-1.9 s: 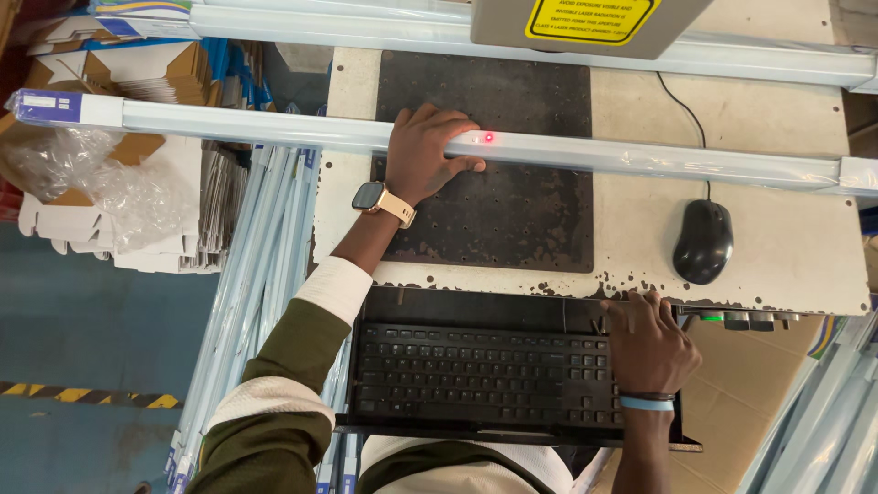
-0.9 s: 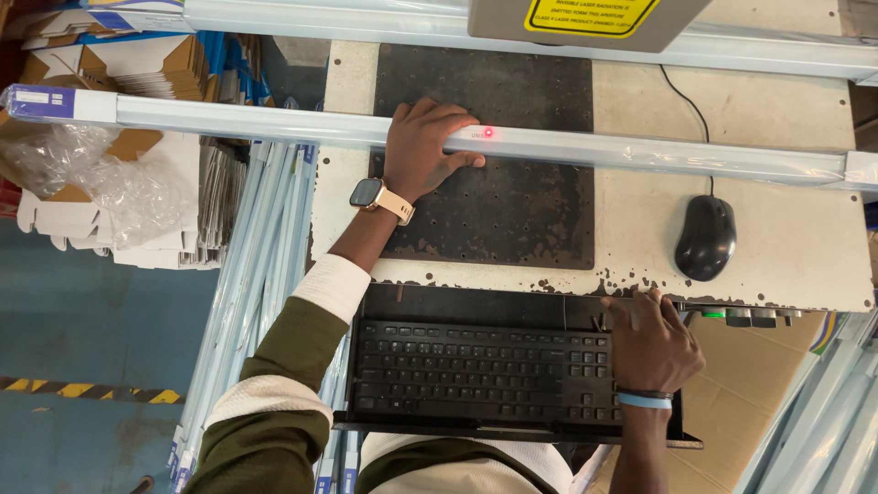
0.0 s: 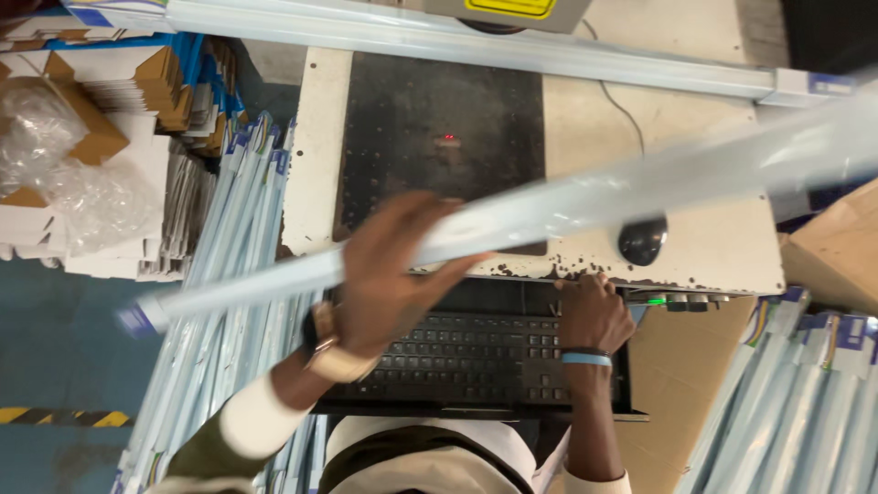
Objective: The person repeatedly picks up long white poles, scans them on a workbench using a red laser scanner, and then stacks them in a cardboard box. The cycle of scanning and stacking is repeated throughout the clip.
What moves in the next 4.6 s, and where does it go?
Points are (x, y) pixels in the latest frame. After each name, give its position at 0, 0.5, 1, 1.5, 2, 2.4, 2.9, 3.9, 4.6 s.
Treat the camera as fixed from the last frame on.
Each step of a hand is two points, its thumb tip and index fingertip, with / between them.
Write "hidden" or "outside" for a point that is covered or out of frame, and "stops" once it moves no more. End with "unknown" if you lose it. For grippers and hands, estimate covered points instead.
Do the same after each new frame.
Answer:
long white wrapped tube light: (460, 231) (15, 353) (224, 373) hidden hidden hidden hidden hidden hidden
long white wrapped tube light: hidden hidden hidden hidden hidden outside outside (801, 440) (463, 152)
left hand: (477, 261)/(451, 214) (67, 374)/(46, 380) (242, 383)/(221, 397) (211, 304)/(186, 305) (311, 254)/(324, 246) (334, 257)/(335, 251) (329, 257)/(325, 252) (378, 302)/(383, 292) (424, 181)/(425, 141)
right hand: (568, 280)/(579, 291) (562, 286)/(578, 289) (601, 283)/(601, 278) (609, 284)/(605, 282) (644, 370)/(648, 363) outside outside (769, 476)/(819, 477) (481, 169)/(495, 142)

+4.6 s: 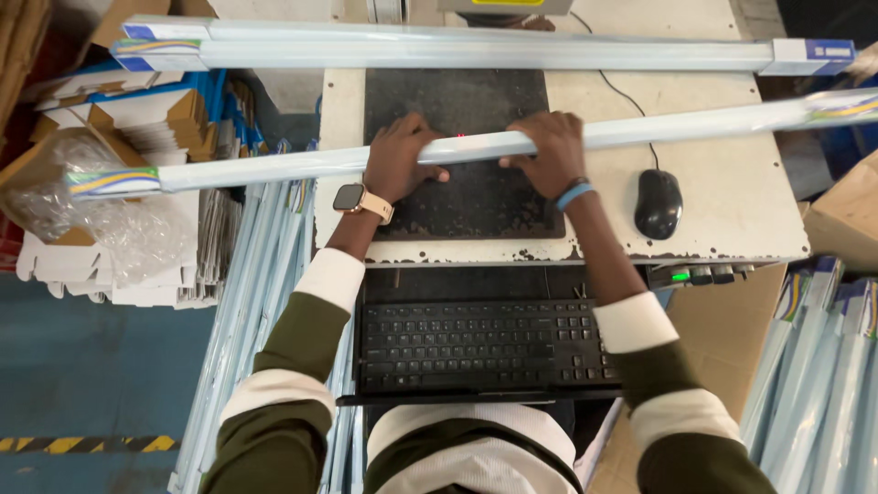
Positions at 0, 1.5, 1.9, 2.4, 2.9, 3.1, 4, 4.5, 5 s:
long white wrapped tube light: (480, 147) (453, 135) stops
left hand: (445, 178)/(443, 140) (466, 157)/(446, 126) stops
right hand: (499, 161)/(509, 135) (543, 305)/(551, 296) (549, 366)/(554, 352) (548, 274)/(580, 240) (558, 262)/(580, 239) stops

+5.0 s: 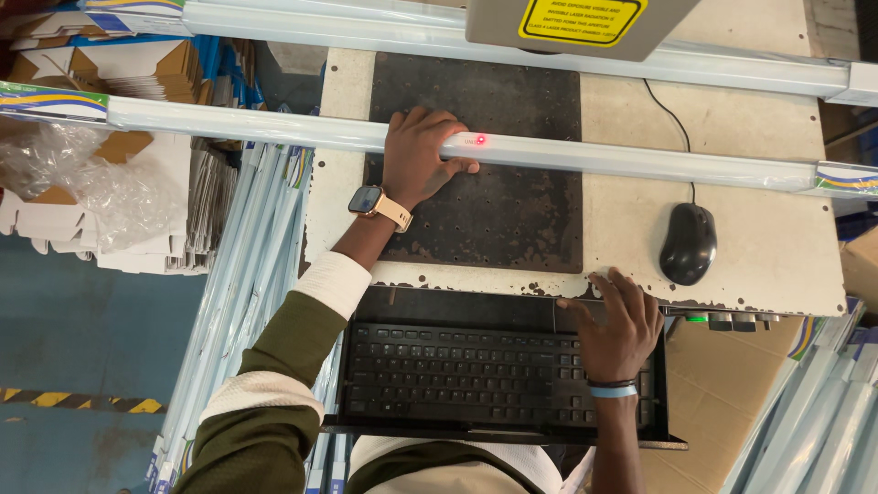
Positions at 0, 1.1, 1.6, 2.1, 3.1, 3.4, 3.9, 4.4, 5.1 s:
long white wrapped tube light: (465, 145) (410, 235) (116, 448) (240, 427) hidden hidden hidden hidden hidden
left hand: (481, 173)/(463, 137) (457, 271)/(380, 213) (142, 420)/(96, 444) (260, 410)/(234, 424) (249, 326)/(259, 310) (492, 376)/(516, 377) (548, 420)/(549, 411) (523, 418)/(526, 410) (514, 408)/(517, 397)
right hand: (562, 300)/(595, 279) (578, 282)/(610, 258) unknown

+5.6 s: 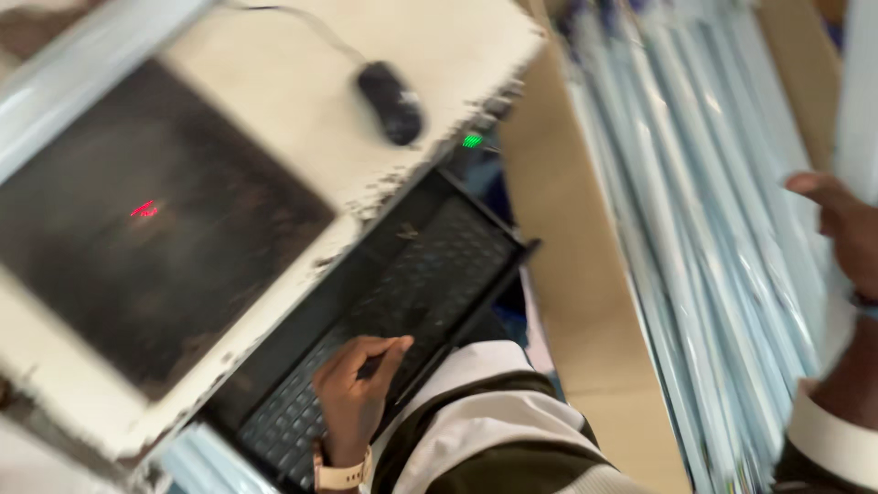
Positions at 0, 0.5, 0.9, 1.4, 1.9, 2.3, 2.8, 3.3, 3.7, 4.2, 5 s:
long white wrapped tube light: (860, 151) (291, 299) (169, 195) stops
left hand: (397, 344)/(387, 348) (311, 336)/(247, 303) (177, 233)/(131, 206) (191, 210)/(139, 194) (186, 211)/(137, 199) (186, 211)/(141, 199) (191, 208)/(137, 198) stops
right hand: (783, 193)/(780, 206) (336, 303)/(318, 236) (223, 176)/(198, 141) (224, 169)/(190, 135) (224, 174)/(187, 138) (224, 174)/(187, 138) (421, 270)/(418, 255) (457, 308)/(447, 285) (456, 305)/(447, 275) stops

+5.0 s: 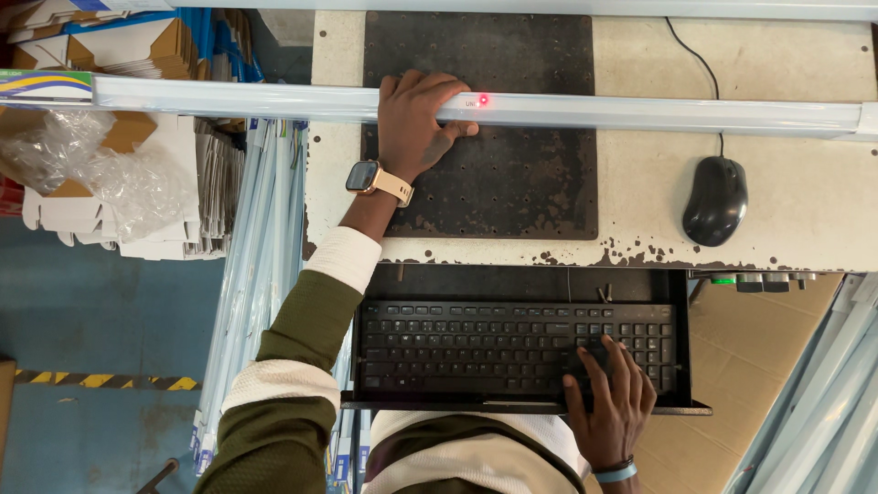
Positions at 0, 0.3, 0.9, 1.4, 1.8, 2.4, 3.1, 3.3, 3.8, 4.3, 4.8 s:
long white wrapped tube light: (476, 107) (477, 107) (474, 107) (476, 108) (475, 104) (377, 183) (225, 384) (278, 357) hidden hidden hidden
left hand: (481, 131)/(463, 94) (481, 131)/(466, 94) (477, 131)/(465, 95) (480, 130)/(464, 93) (483, 128)/(466, 89) (387, 239)/(301, 181) (249, 386)/(210, 398) (298, 354)/(267, 358) (162, 223)/(160, 227) (46, 176)/(54, 137) (574, 415)/(619, 432)
right hand: (569, 376)/(584, 352) (570, 375)/(584, 353) (570, 374)/(584, 349) (570, 374)/(586, 350) (567, 348)/(595, 318) (556, 259)/(590, 213) (571, 256)/(606, 199) (572, 262)/(611, 201) (412, 373)/(387, 359) outside (580, 391)/(602, 374)

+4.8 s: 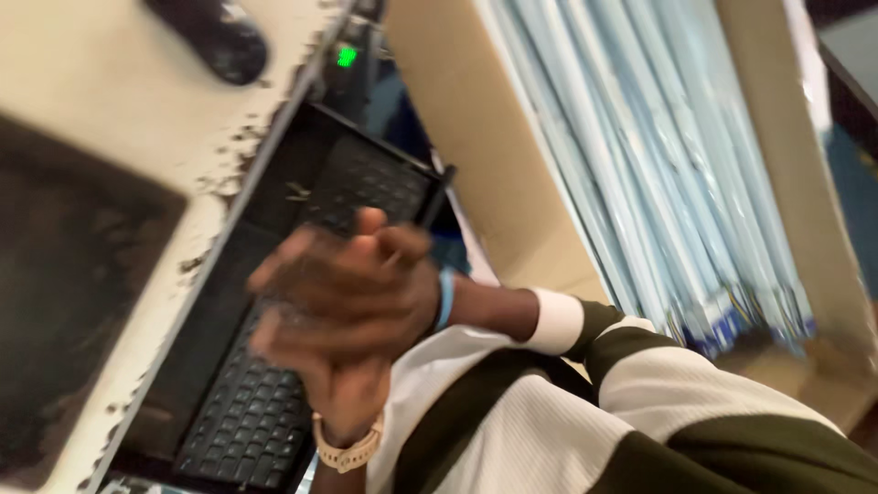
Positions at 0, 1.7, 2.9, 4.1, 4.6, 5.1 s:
long white wrapped tube light: hidden (540, 16) outside outside outside outside
left hand: (306, 365)/(369, 304) (287, 371)/(246, 365) outside stops
right hand: (330, 306)/(320, 278) (620, 67)/(632, 6) outside (368, 260)/(359, 240) (367, 259)/(351, 225) (367, 259)/(352, 229)

